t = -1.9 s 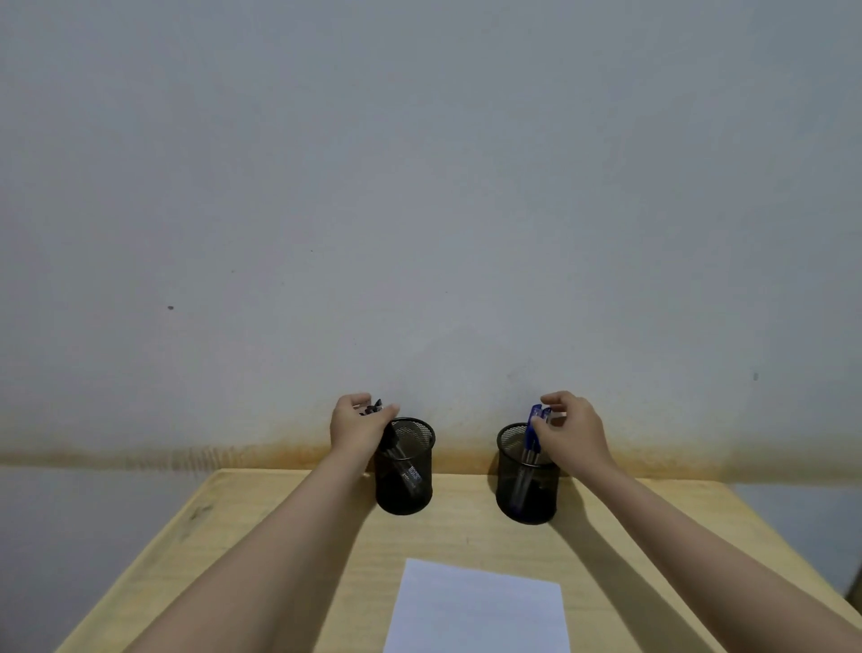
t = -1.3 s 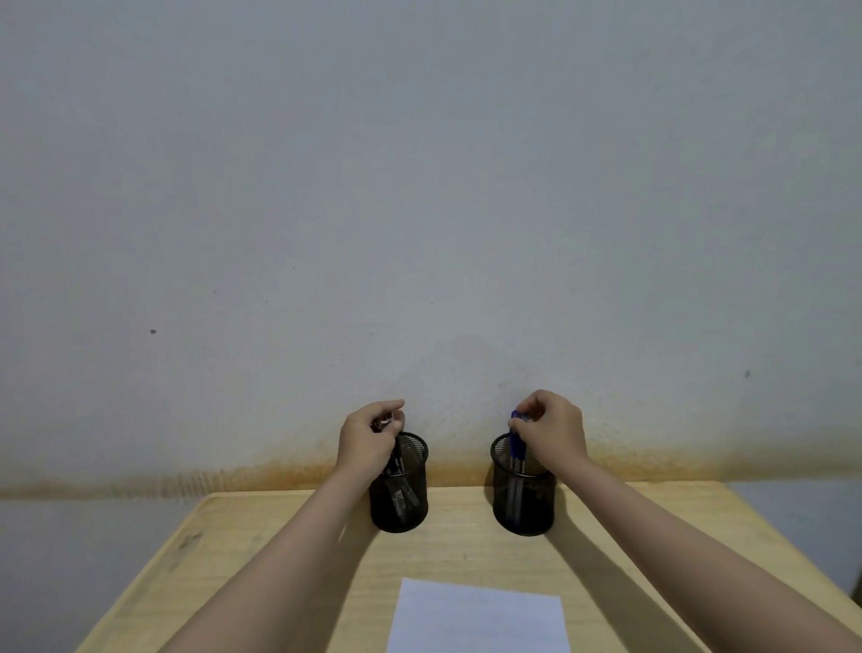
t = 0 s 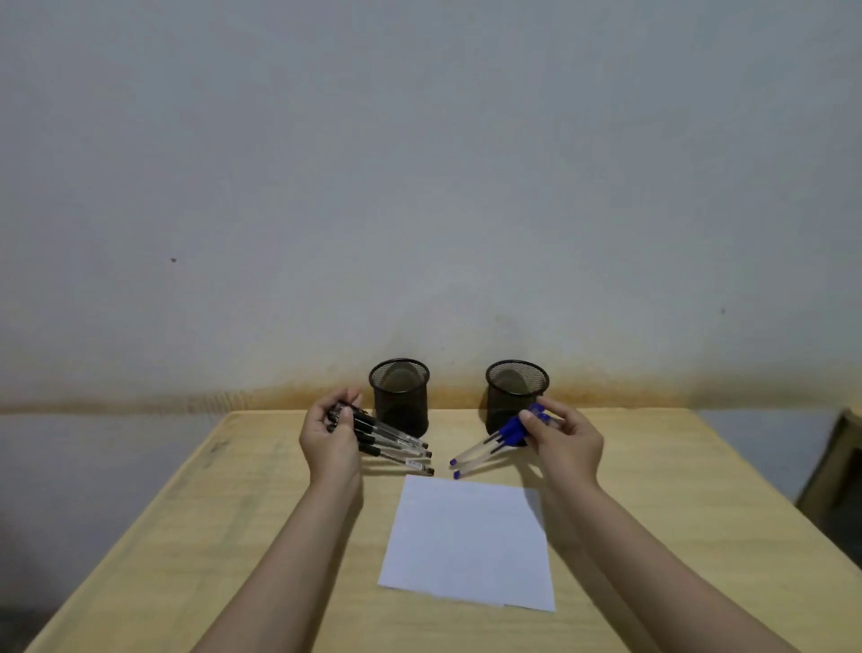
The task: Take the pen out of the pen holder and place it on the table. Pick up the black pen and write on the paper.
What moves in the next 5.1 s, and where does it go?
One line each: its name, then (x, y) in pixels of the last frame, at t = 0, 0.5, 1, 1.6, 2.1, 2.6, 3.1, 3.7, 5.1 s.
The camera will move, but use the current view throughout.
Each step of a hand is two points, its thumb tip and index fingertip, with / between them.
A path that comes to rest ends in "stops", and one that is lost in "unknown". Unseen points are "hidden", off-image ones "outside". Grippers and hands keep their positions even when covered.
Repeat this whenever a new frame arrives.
bunch of black pens: (380, 436) (403, 457) (392, 451) stops
pair of blue pens: (498, 442) (478, 469) stops
black gel pen: (382, 454) (401, 472) (396, 473) (392, 474) (398, 462) (448, 470) (583, 441) (496, 470) (448, 468)
clear pen cap with black clip: hidden hidden (357, 476) (356, 477) (347, 471) (383, 497) (255, 485) hidden (336, 506)
white sheet of paper: (470, 541) (470, 541) (471, 552) (472, 559) stops
left hand: (347, 415)/(349, 393) (372, 443)/(362, 437) (431, 556)/(430, 499) (432, 565)/(432, 508) (367, 492)/(355, 451) (402, 497)/(412, 498) (270, 493)/(275, 492) (369, 526)/(373, 491) (409, 577)/(410, 511)
right hand: (522, 414)/(532, 400) (505, 450)/(515, 435) (469, 519)/(467, 504) (417, 462)/(417, 456) (421, 462)/(421, 462) (423, 466)/(423, 475) (544, 412)/(545, 427) (454, 456)/(464, 469) (417, 472)/(426, 479)

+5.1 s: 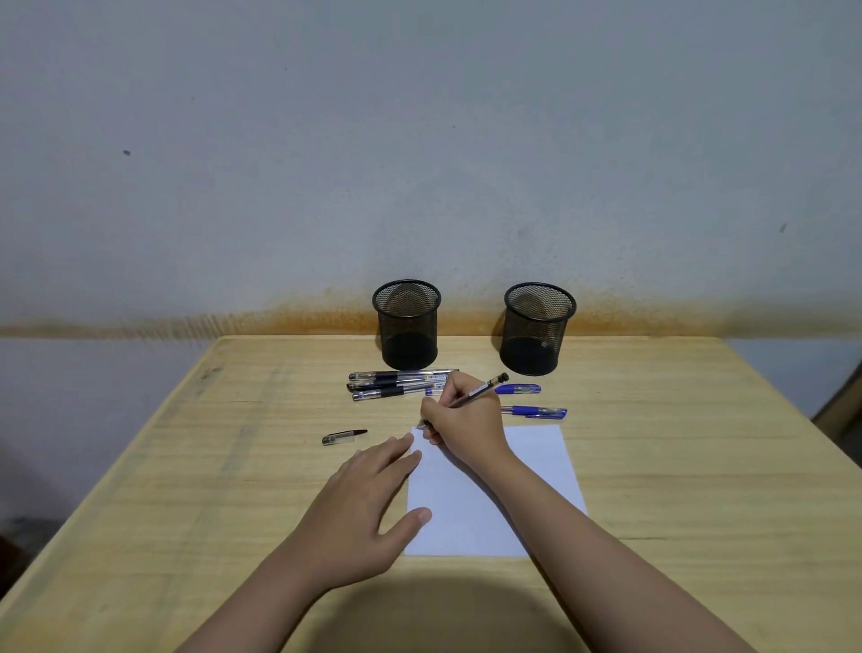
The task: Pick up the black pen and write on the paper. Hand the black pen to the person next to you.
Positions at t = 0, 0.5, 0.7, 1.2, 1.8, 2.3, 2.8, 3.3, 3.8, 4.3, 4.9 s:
black gel pen: (465, 399) (468, 399) (467, 401) (464, 402) (468, 400) (470, 400) (473, 400) (497, 392) (433, 401) (464, 398) (515, 430)
clear pen cap with black clip: (343, 436) (343, 436) (343, 436) (343, 436) (343, 436) (343, 436) (343, 436) (343, 437) (352, 422) (363, 416) (434, 441)
left hand: (425, 509)/(422, 442) (424, 510)/(423, 442) (425, 511)/(422, 444) (424, 509)/(423, 443) (425, 510)/(422, 445) (425, 510)/(422, 444) (425, 510)/(422, 442) (338, 445)/(338, 418) (356, 434)/(363, 414) (367, 428)/(371, 408) (421, 446)/(440, 430)
right hand: (429, 402)/(438, 409) (430, 402)/(441, 409) (429, 402)/(439, 410) (429, 402)/(438, 411) (430, 405)/(440, 411) (433, 405)/(443, 410) (439, 403)/(448, 410) (452, 362)/(468, 394) (402, 397)/(398, 399) (432, 390)/(429, 400) (472, 429)/(473, 434)

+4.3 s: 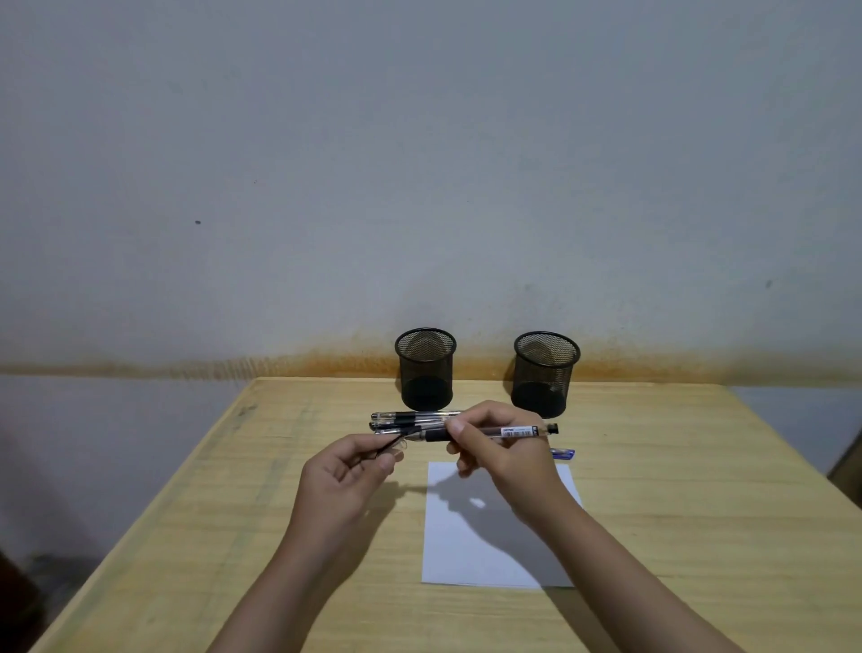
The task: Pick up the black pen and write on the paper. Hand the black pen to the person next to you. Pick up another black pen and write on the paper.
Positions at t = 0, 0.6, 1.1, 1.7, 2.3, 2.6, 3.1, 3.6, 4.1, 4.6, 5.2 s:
black gel pen: (478, 432) (524, 461) (606, 464) outside hidden hidden hidden hidden hidden hidden hidden
black gel pen: (417, 430) (417, 430) (417, 430) (417, 430) (417, 430) (417, 430) (417, 430) (417, 430) (422, 430) (401, 466) (403, 450)
clear pen cap with black clip: (391, 446) (452, 467) (588, 452) outside hidden hidden hidden hidden hidden hidden hidden
clear pen cap with black clip: hidden hidden hidden hidden hidden hidden (392, 433) (392, 433) (387, 433) (365, 483) (349, 480)
left hand: (392, 459)/(396, 440) (440, 475)/(457, 459) (542, 451)/(567, 441) outside outside outside (545, 527)/(531, 458) (363, 487)/(345, 451) (358, 487)/(344, 453) (363, 489)/(361, 462) (349, 480)/(356, 480)
right hand: (451, 424)/(447, 433) (485, 459)/(486, 463) (675, 449)/(687, 412) outside outside outside (602, 524)/(597, 505) (414, 433)/(408, 428) (405, 428)/(396, 424) (379, 477)/(373, 472) (383, 461)/(393, 463)

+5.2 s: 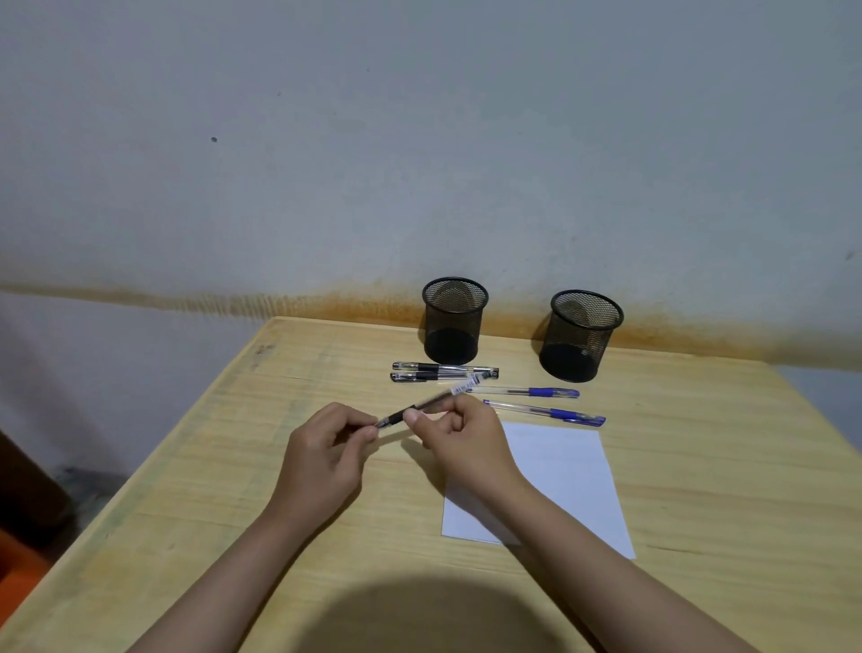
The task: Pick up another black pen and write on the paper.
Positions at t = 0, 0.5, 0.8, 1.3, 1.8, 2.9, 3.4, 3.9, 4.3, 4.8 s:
black gel pen: (428, 403) (455, 407) (531, 369) (530, 392) (526, 394) (510, 396) (513, 395) (517, 396) (539, 391) (475, 410)
clear pen cap with black clip: (370, 428) (387, 437) (368, 418) (368, 423) (367, 427) (367, 427) (367, 427) (367, 427) (378, 430) (381, 421)
left hand: (371, 428)/(378, 428) (375, 437)/(383, 435) (366, 424)/(365, 417) (428, 463)/(424, 428) (479, 510)/(467, 437) (481, 509)/(466, 431) (477, 509)/(466, 430) (483, 510)/(467, 432) (402, 427)/(397, 399) (385, 427)/(388, 415)
right hand: (407, 412)/(416, 414) (422, 404)/(417, 413) (500, 359)/(498, 378) (497, 384)/(503, 398) (489, 390)/(489, 395) (468, 399)/(477, 406) (473, 399)/(482, 405) (476, 399)/(486, 404) (483, 367)/(503, 390) (452, 404)/(447, 402)

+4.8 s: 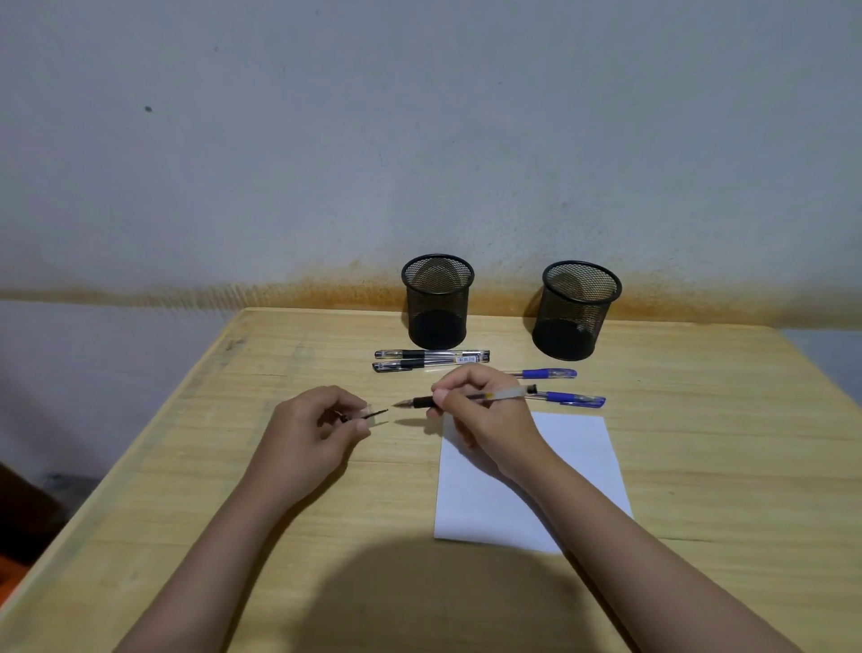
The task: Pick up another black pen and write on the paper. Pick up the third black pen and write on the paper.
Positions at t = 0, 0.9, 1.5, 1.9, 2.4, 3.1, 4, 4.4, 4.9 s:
black gel pen: (466, 397) (445, 409) (352, 420) (324, 442) (326, 450) stops
black gel pen: (430, 364) (430, 364) (430, 364) (430, 364) (423, 362) (425, 364) (495, 379) (540, 392) (528, 431)
clear pen cap with black clip: (364, 417) (380, 414) (354, 373) (349, 388) (346, 399) stops
clear pen cap with black clip: (387, 366) (387, 366) (387, 366) (387, 366) (383, 367) (388, 375) (430, 409) (461, 427) (435, 429)
left hand: (368, 424)/(370, 412) (380, 419)/(391, 406) (320, 411)/(280, 370) (308, 422)/(280, 369) (306, 423)/(280, 370) (306, 422)/(278, 371) (430, 419)/(441, 401) (463, 435)/(474, 439) (442, 433)/(451, 432)
right hand: (439, 396)/(433, 394) (402, 406)/(410, 407) (357, 407)/(339, 395) (307, 432)/(317, 421) (397, 366)/(399, 360) (428, 372)/(424, 362) (506, 401)/(485, 374) (499, 395)/(493, 407) (477, 424)/(471, 420)

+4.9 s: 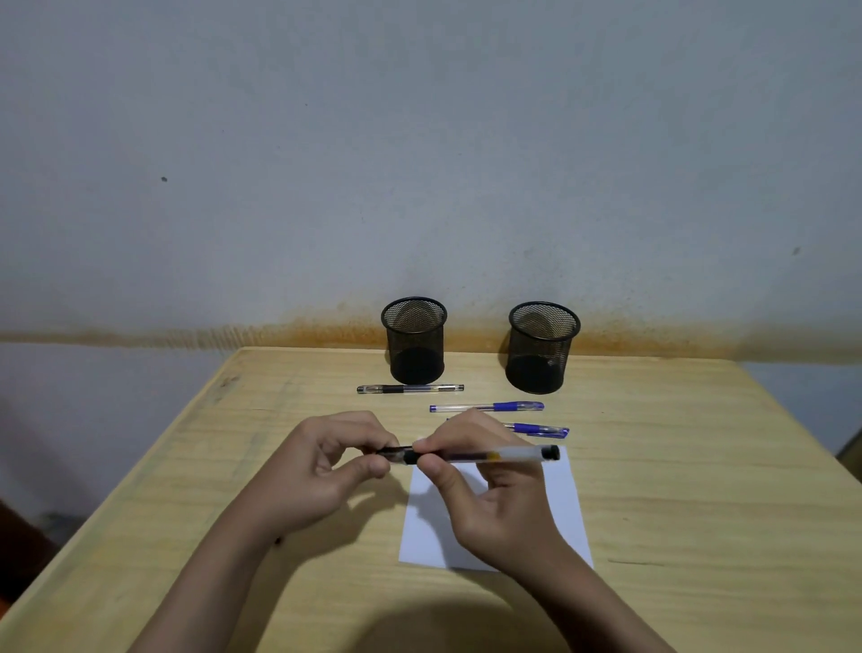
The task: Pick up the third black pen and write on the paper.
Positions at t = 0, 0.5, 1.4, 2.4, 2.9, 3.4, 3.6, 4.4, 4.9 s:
black gel pen: (471, 455) (480, 471) (595, 436) (537, 421) (512, 415) stops
clear pen cap with black clip: (392, 455) (404, 445) (307, 408) (381, 472) stops
left hand: (396, 458)/(406, 458) (416, 446)/(419, 441) (328, 420)/(334, 406) (478, 531)/(469, 475) (485, 544)/(466, 490) (480, 542)/(466, 487) stops
right hand: (423, 449)/(419, 445) (431, 448)/(428, 442) (511, 412)/(498, 411) (489, 412)/(494, 421) (472, 413)/(483, 426) (467, 420)/(480, 431) (470, 425)/(483, 435) (473, 424)/(484, 432) (477, 425)/(490, 433)

